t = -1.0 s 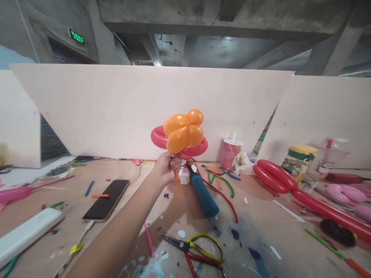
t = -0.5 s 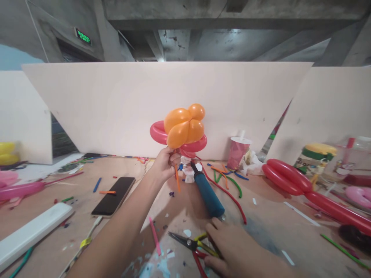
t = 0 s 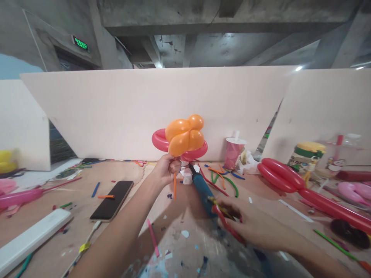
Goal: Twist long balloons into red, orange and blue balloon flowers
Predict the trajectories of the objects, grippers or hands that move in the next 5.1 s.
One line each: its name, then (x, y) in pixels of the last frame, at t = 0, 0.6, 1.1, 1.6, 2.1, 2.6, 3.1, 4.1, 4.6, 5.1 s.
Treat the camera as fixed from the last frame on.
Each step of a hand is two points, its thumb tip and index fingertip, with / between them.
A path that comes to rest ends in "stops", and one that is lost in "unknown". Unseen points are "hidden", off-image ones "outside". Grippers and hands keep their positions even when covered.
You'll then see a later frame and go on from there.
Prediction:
orange and red balloon flower: (183, 142) (201, 150) (209, 156) (212, 158) (201, 150) (169, 136) (201, 148) (185, 108) (163, 121) (165, 131)
scissors with yellow and red handles: (223, 215) (228, 204) (225, 198) (225, 198) (230, 199) (215, 260) outside stops
left hand: (179, 155)/(174, 156) (196, 167)/(190, 166) (204, 172)/(199, 171) (205, 173)/(199, 172) (198, 166)/(193, 167) (174, 147)/(174, 150) (196, 159)/(197, 159) (183, 135)/(188, 130) (165, 130)/(177, 136) (173, 134)/(174, 144)
right hand: (220, 216)/(221, 221) (228, 201)/(224, 203) (225, 197)/(219, 199) (227, 197)/(222, 206) (228, 200)/(229, 207) (235, 265)/(230, 264) (208, 175)/(211, 150) (205, 161)/(205, 145) (187, 168)/(181, 188) (182, 165)/(184, 182)

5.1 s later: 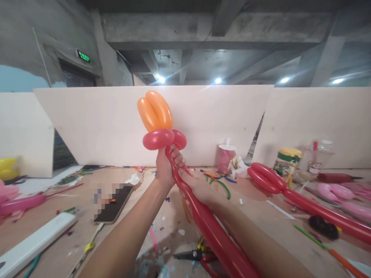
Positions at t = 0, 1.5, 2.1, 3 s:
left hand: (171, 142)/(171, 150) (163, 140)/(171, 147) (169, 143)/(172, 149) (181, 152)/(178, 154)
right hand: (178, 168)/(180, 182) (187, 178)/(174, 210) (181, 197)/(175, 205) (209, 152)/(210, 157)

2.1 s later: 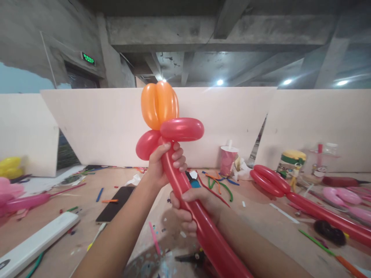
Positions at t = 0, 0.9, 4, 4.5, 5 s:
orange and red balloon flower: (166, 134) (167, 147) (198, 164) (197, 160) (197, 159)
left hand: (173, 145)/(176, 150) (184, 154)/(181, 155) (202, 180)/(208, 183) (205, 174)/(206, 168) unknown
right hand: (185, 199)/(178, 206) (212, 154)/(213, 158) (208, 177)/(203, 169) (208, 166)/(204, 159) (201, 168)/(200, 163)

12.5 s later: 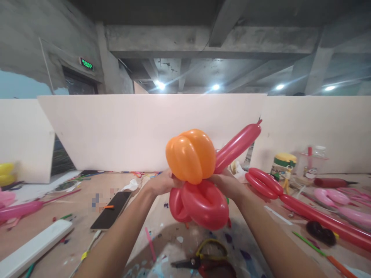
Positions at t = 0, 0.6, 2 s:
orange and red balloon flower: (198, 178) (205, 161) (196, 160)
left hand: (188, 187)/(193, 180) (190, 192)/(199, 161) (195, 163)/(192, 153)
right hand: (203, 173)/(200, 164) (210, 159)/(213, 158) (200, 168)/(201, 160)

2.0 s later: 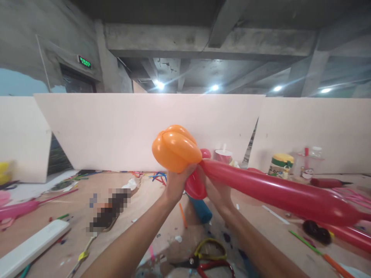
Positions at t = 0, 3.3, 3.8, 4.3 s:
orange and red balloon flower: (195, 161) (194, 165) (207, 157) (196, 163)
left hand: (194, 163)/(192, 154) (195, 165)/(184, 145) (169, 167)/(171, 143) (195, 171)/(190, 162)
right hand: (200, 168)/(200, 161) (198, 166)/(190, 173) (208, 161)/(208, 161) unknown

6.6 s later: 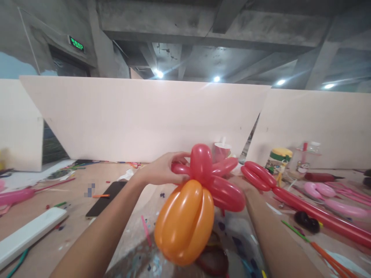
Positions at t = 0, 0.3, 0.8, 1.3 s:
orange and red balloon flower: (197, 187) (195, 169) (199, 174) (204, 167)
left hand: (188, 179)/(198, 156) (189, 170)/(197, 147) (186, 158)/(190, 160) (186, 155)/(187, 162)
right hand: (220, 172)/(216, 170) (209, 168)/(207, 158) (210, 160)/(206, 155) (216, 153)/(210, 144)

